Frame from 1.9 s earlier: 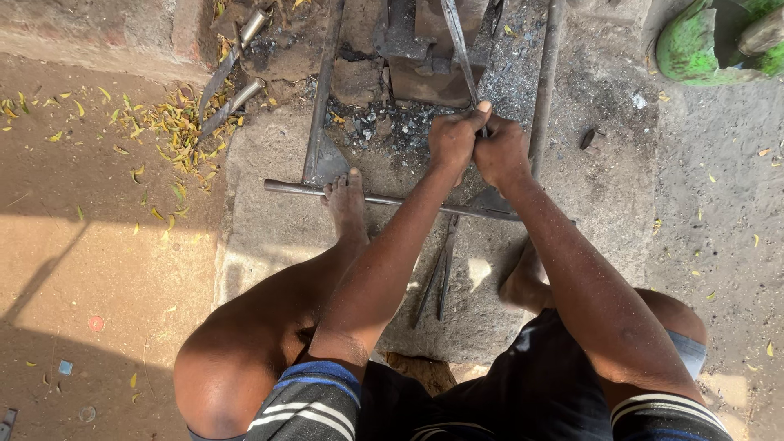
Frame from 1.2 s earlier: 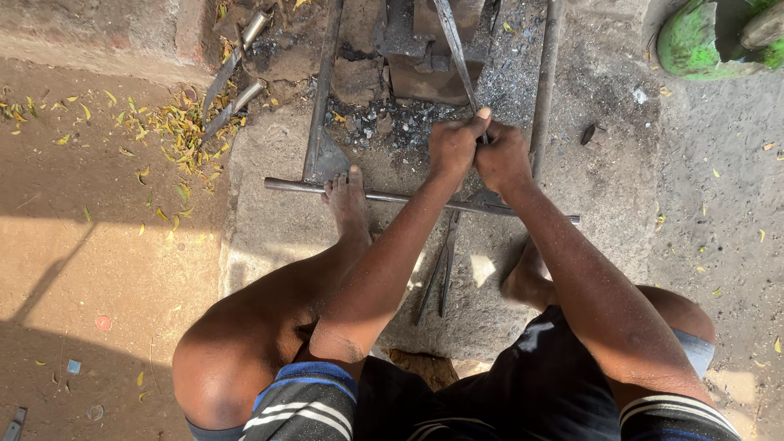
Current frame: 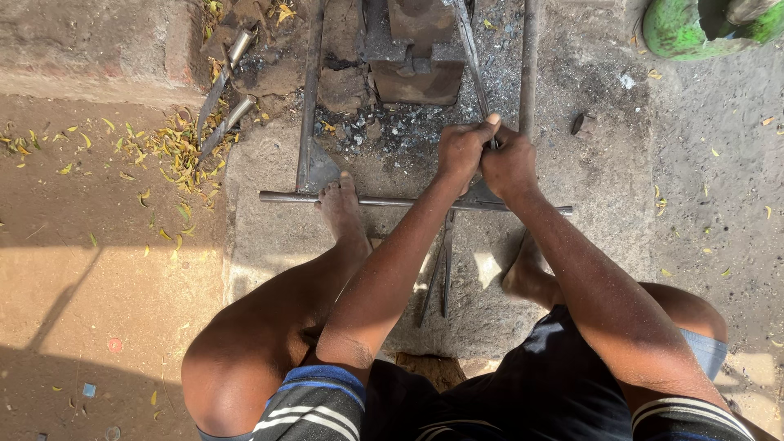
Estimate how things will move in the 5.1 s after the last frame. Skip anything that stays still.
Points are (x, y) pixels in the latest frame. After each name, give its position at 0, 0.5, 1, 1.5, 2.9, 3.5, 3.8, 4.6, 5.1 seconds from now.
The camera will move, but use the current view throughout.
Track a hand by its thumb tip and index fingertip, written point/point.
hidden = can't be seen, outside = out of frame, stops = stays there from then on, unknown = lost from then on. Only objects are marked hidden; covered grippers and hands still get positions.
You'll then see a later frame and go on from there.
long iron tongs: (475, 67) (483, 67) (489, 62) (494, 60) (492, 60) (484, 63) (482, 65) (470, 61) (584, 127)
flat grey-blue metal blade piece: hidden hidden hidden hidden hidden hidden hidden outside (577, 47)
left hand: (495, 120)/(498, 132) (499, 117)/(502, 129) (501, 111)/(504, 122) (503, 102)/(505, 119) (506, 104)/(507, 115) (506, 111)/(509, 117) (503, 109)/(507, 116) (446, 131)/(420, 149) (289, 201)/(284, 197)
right hand: (484, 148)/(482, 137) (487, 142)/(485, 131) (491, 138)/(492, 126) (491, 124)/(492, 119) (493, 130)/(495, 124) (495, 136)/(494, 125) (493, 141)/(490, 127) (485, 147)/(495, 112) (577, 170)/(576, 149)

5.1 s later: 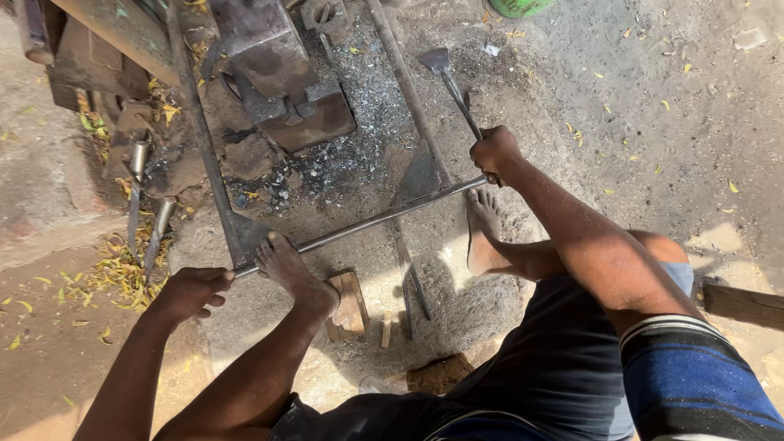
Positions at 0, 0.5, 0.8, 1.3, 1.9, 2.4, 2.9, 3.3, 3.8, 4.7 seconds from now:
long iron tongs: (469, 119) (465, 124) (515, 109) (544, 78) hidden hidden hidden hidden hidden (582, 194)
flat grey-blue metal blade piece: (434, 59) (513, 56) stops
left hand: (233, 276)/(228, 275) (226, 285)/(222, 281) (239, 251)/(227, 248) (266, 209)/(258, 206) (356, 161)/(343, 172) (328, 194)/(317, 202) (340, 268)/(331, 273) (327, 319)/(318, 320) (297, 282)/(286, 281) (480, 201)/(469, 182)
right hand: (479, 155)/(472, 139) (470, 152)/(472, 147) (516, 134)/(524, 123) (557, 68)/(545, 72) (437, 87)/(436, 86) (330, 182)/(331, 179) (361, 213)/(361, 206) (357, 221)/(358, 212) (418, 100)/(406, 91) (600, 263)/(573, 223)

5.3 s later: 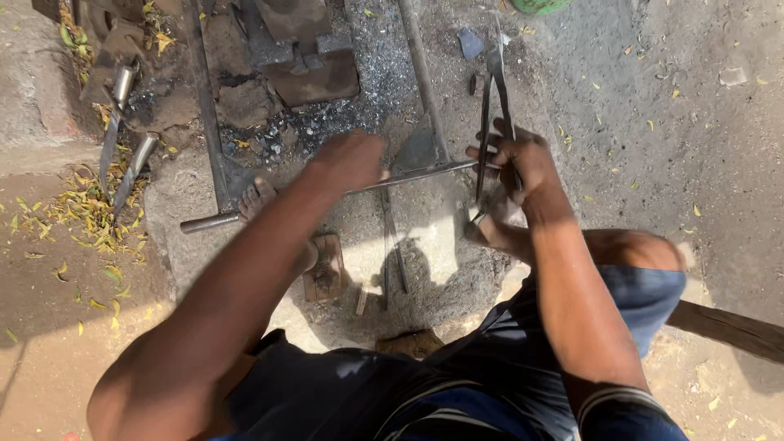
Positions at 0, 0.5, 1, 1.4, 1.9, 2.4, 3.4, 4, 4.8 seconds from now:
long iron tongs: (496, 110) (528, 30) (509, 25) (510, 27) (488, 40) (357, 37) (332, 58) (327, 63) (324, 59)
left hand: (381, 175)/(368, 169) (283, 327)/(267, 306) (304, 243)/(286, 230) (310, 217)/(291, 207) (314, 221)/(292, 210) (291, 320)/(272, 299) (321, 310)/(299, 293) (338, 299)/(316, 275) (337, 104)/(358, 120)
right hand: (498, 157)/(493, 123) (530, 64)/(533, 36) (536, 54)/(519, 28) (528, 52)/(517, 25) (500, 82)/(497, 56) (381, 106)/(372, 67) (366, 132)/(359, 94) (357, 128)/(350, 92) (347, 123)/(347, 96)

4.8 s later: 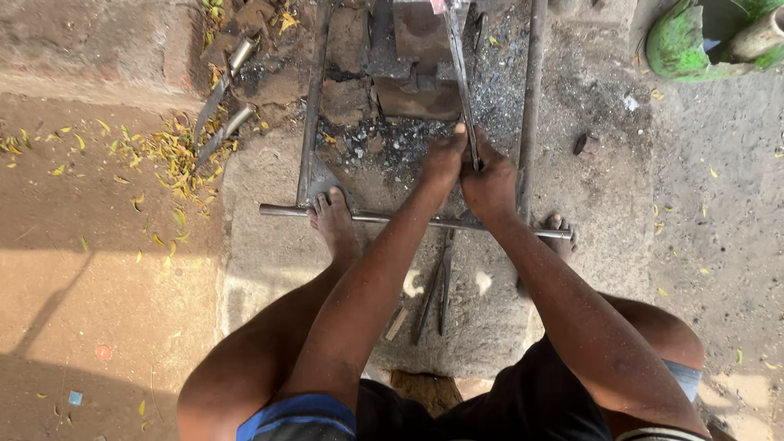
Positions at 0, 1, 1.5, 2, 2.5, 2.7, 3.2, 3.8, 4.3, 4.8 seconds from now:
long iron tongs: (463, 83) (452, 83) (451, 90) (454, 92) (461, 83) (463, 87) (466, 98) (454, 93) (438, 84) (440, 90)
red-hot flat metal piece: (442, 5) (432, 16) (428, 22) (434, 19) (439, 23) (442, 25) (447, 29) (432, 27) (427, 28) (422, 30)
left hand: (460, 128)/(474, 147) (469, 135)/(473, 145) (469, 140)/(473, 152) (471, 146)/(474, 156) (475, 131)/(477, 137) (478, 138)/(481, 150) (479, 154)/(482, 166) (473, 146)/(473, 154) (457, 126)/(458, 145) (457, 137)/(456, 157)
right hand: (466, 154)/(475, 127) (458, 154)/(457, 145) (456, 162)/(456, 152) (461, 167)/(460, 152) (460, 152)/(463, 141) (460, 155)/(464, 147) (466, 170)/(468, 164) (459, 162)/(457, 159) (440, 149)/(440, 139) (445, 159)/(445, 148)

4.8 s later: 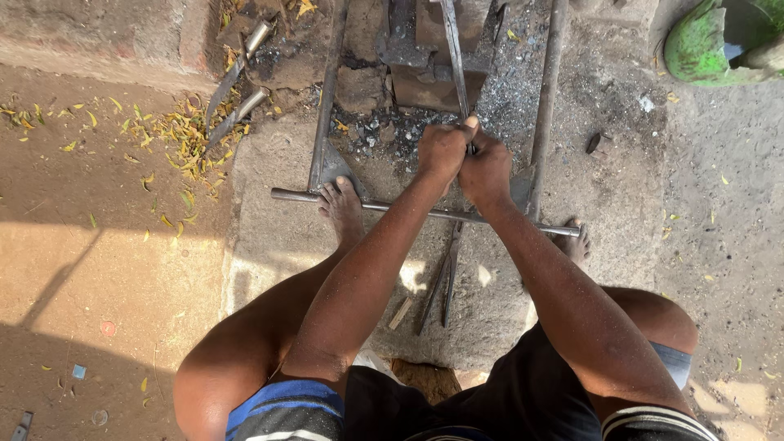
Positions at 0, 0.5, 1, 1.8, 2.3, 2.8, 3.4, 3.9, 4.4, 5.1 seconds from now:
long iron tongs: (458, 71) (454, 84) (460, 89) (484, 91) (486, 68) (488, 64) (465, 62) (448, 55) (444, 57) (442, 77)
red-hot flat metal piece: (444, 5) (438, 6) (448, 12) (475, 13) hidden hidden hidden hidden hidden outside
left hand: (473, 122)/(470, 143) (469, 138)/(468, 157) (471, 149)/(471, 166) (492, 148)/(491, 168) (490, 117)/(496, 131) (490, 116)/(493, 120) (477, 108)/(479, 124) (467, 100)/(471, 115) (462, 102)/(463, 124) (457, 125)/(452, 147)
right hand: (459, 144)/(459, 133) (454, 156)/(452, 152) (454, 166)/(456, 162) (474, 165)/(476, 158) (480, 141)/(481, 124) (480, 128)/(481, 118) (465, 131)/(465, 115) (455, 120)/(458, 102) (454, 129)/(452, 113) (450, 152)/(448, 136)

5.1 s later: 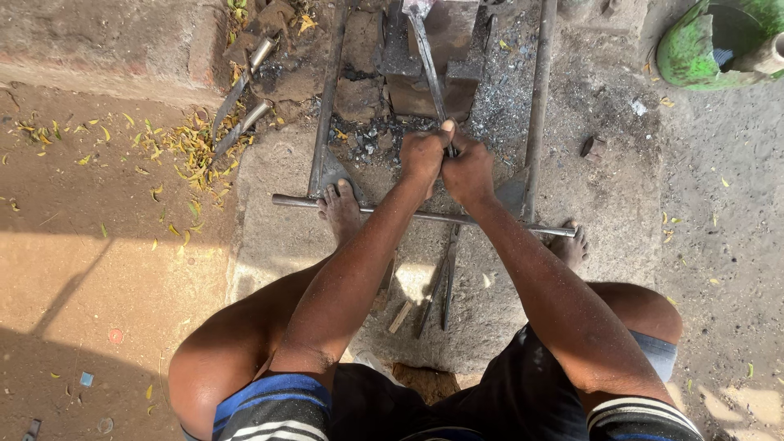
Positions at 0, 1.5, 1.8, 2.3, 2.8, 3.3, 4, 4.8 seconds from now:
long iron tongs: (432, 81) (437, 82) (433, 80) (424, 72) (423, 77) (437, 89) (451, 93) (465, 69)
red-hot flat metal piece: (418, 6) (424, 8) (416, 7) (408, 8) (400, 8) (428, 13) (445, 15) hidden
left hand: (449, 126)/(444, 148) (456, 132)/(454, 153) (452, 127)/(454, 146) (449, 112)/(452, 133) (444, 116)/(445, 139) (448, 135)/(447, 156) (459, 143)/(459, 162) (471, 115)/(469, 139)
right hand: (442, 152)/(440, 137) (447, 158)/(443, 143) (445, 155)/(442, 146) (446, 148)/(440, 139) (439, 149)/(436, 133) (441, 165)/(437, 149) (450, 166)/(447, 158) (459, 134)/(458, 131)

